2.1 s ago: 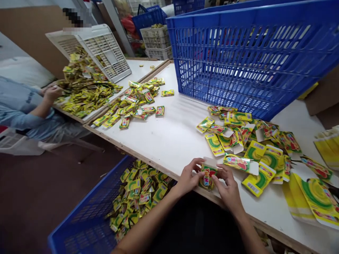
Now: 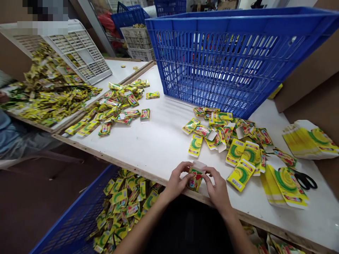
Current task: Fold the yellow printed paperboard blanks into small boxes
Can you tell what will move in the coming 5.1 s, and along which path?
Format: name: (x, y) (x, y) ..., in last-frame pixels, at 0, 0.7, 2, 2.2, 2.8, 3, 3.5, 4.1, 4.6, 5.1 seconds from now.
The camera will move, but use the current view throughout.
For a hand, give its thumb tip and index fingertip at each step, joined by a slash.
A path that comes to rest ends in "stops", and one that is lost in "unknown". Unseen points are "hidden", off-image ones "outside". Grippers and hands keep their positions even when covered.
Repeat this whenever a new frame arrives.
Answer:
yellow printed paperboard box: (195, 145) (195, 145) (195, 145) (194, 150) (194, 176) (194, 175) (192, 174) (192, 177) (129, 178) hidden
yellow printed paperboard box: hidden hidden hidden hidden hidden hidden hidden hidden (221, 150) (192, 179)
left hand: (194, 174)/(194, 165) (195, 172)/(197, 168) (128, 169)/(127, 161) (152, 172)/(151, 163) (191, 173)/(192, 167) (191, 171)/(191, 164) (192, 167)/(192, 165) (190, 170)/(192, 168) (135, 174)/(136, 168) (194, 174)/(194, 169)
right hand: (203, 175)/(202, 170) (200, 174)/(197, 169) (194, 153)/(192, 147) (195, 151)/(193, 152) (198, 171)/(194, 171) (199, 168)/(196, 164) (196, 168)/(195, 165) (200, 169)/(197, 166) (231, 154)/(230, 147) (201, 170)/(201, 166)

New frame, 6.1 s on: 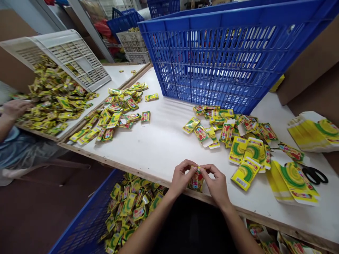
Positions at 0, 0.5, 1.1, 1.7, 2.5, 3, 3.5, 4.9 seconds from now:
yellow printed paperboard box: (197, 180) (161, 177) hidden hidden hidden hidden hidden hidden
yellow printed paperboard box: (202, 135) (202, 135) (195, 163) (193, 180) (193, 180) hidden hidden hidden
yellow printed paperboard box: (213, 138) (213, 138) (213, 138) (213, 138) (213, 138) (213, 138) (200, 167) (196, 181)
left hand: (197, 168)/(198, 168) (160, 168)/(162, 164) (189, 166)/(188, 154) (191, 173)/(194, 168) (193, 170)/(196, 170) (148, 173)/(150, 168) (192, 172)/(191, 160) (197, 171)/(198, 169)
right hand: (201, 169)/(199, 169) (206, 155)/(203, 153) (201, 160)/(198, 161) (200, 173)/(197, 171) (198, 172)/(196, 172) (217, 156)/(217, 151) (207, 158)/(202, 158) (201, 173)/(199, 172)

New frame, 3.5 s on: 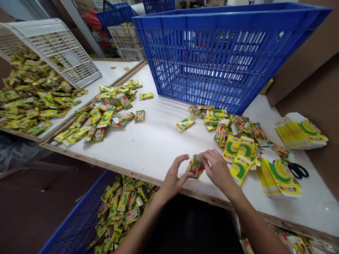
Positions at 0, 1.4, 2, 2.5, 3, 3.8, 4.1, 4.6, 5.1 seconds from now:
yellow printed paperboard box: (196, 167) (191, 181) hidden hidden hidden hidden hidden hidden hidden
yellow printed paperboard box: (240, 169) (240, 169) (228, 167) (194, 176) (195, 179) (195, 180) (182, 176) (147, 165) (147, 165)
yellow printed paperboard box: (231, 148) (231, 148) (231, 148) (231, 148) (231, 148) (231, 148) (231, 148) (226, 155) (203, 182)
left hand: (188, 172)/(187, 160) (193, 170)/(195, 169) (162, 173)/(162, 165) (197, 175)/(195, 166) (196, 172)/(195, 168) (196, 171)/(198, 169) (178, 167)/(179, 164) (172, 169)/(171, 160) (202, 175)/(204, 171)
right hand: (203, 157)/(198, 158) (197, 172)/(195, 172) (222, 175)/(236, 170) (202, 179)/(203, 170) (203, 170)/(201, 170) (201, 172)/(198, 172) (214, 165)/(214, 158) (231, 158)/(228, 157) (209, 175)/(206, 172)

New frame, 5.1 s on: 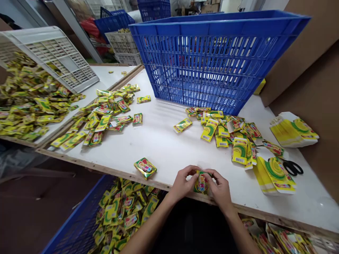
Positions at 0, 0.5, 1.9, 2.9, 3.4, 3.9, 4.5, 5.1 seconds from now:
yellow printed paperboard box: (145, 168) (145, 168) (138, 171) hidden hidden hidden hidden hidden
yellow printed paperboard box: (183, 126) (183, 126) (183, 126) (191, 171) (198, 180) (198, 180) (198, 180) hidden
yellow printed paperboard box: (209, 130) (209, 130) (209, 130) (209, 130) (209, 130) (209, 130) (209, 130) (201, 131)
left hand: (199, 175)/(202, 171) (202, 173)/(204, 171) (144, 173)/(144, 164) (188, 171)/(184, 158) (198, 171)/(197, 161) (199, 169)/(200, 168) (200, 171)/(202, 170) (161, 166)/(160, 161)
right hand: (207, 174)/(204, 173) (207, 175)/(204, 173) (183, 143)/(181, 136) (197, 170)/(198, 163) (202, 169)/(201, 169) (204, 170)/(201, 169) (205, 172)/(202, 173) (200, 140)/(208, 133)

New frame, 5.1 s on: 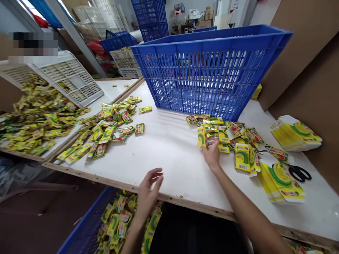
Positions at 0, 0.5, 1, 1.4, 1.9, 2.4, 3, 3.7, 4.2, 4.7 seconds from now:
yellow printed paperboard box: (202, 138) (193, 174) (194, 188) (195, 189) (193, 188) hidden hidden hidden hidden hidden
yellow printed paperboard box: (242, 157) (242, 157) (242, 157) (242, 157) (242, 157) (239, 155) (201, 189) (198, 189) (199, 190) hidden
left hand: (163, 176)/(162, 170) (191, 174)/(186, 164) (195, 179)/(193, 171) (195, 177)/(195, 175) (188, 180)/(191, 179) (158, 183)/(159, 178) (201, 186)/(200, 174) (199, 179)/(200, 177) (198, 182)/(201, 181) (138, 195)/(140, 188)
right hand: (202, 147)/(209, 139) (201, 177)/(200, 169) (201, 175)/(198, 170) (198, 178)/(197, 177) (206, 177)/(205, 173) (236, 163)/(242, 155) (208, 183)/(204, 177) (202, 181)/(200, 177) (203, 183)/(200, 184) (205, 121)/(211, 117)

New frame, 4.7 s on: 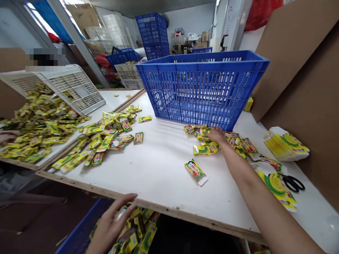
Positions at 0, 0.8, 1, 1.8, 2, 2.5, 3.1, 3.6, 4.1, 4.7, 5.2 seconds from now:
yellow printed paperboard box: (195, 171) (178, 197) (177, 199) (181, 193) (182, 193) (185, 194) (184, 196) (184, 197) hidden hidden hidden
yellow printed paperboard box: hidden (205, 169) (205, 169) (205, 169) (205, 169) (205, 169) (205, 169) (205, 169) (205, 169) (194, 169) (183, 194)
yellow printed paperboard box: hidden (209, 187) (213, 183) (213, 183) (213, 183) (213, 183) (213, 183) (213, 183) (209, 185) (202, 183) (202, 183)
left hand: (136, 204)/(138, 197) (180, 198)/(180, 190) (176, 195)/(179, 189) (182, 187)/(176, 179) (184, 189)/(176, 180) (186, 189)/(185, 185) (185, 189)/(187, 186) (186, 189)/(189, 188) (137, 195)/(137, 187) (190, 181)/(189, 167) (182, 190)/(182, 182)
right hand: (203, 131)/(208, 127) (207, 185)/(203, 182) (196, 197)/(193, 195) (191, 194)/(191, 187) (191, 193)/(191, 185) (193, 191)/(190, 185) (190, 191)/(189, 187) (191, 191)/(188, 190) (218, 173)/(212, 165) (200, 168)/(197, 169) (191, 186)/(190, 184)

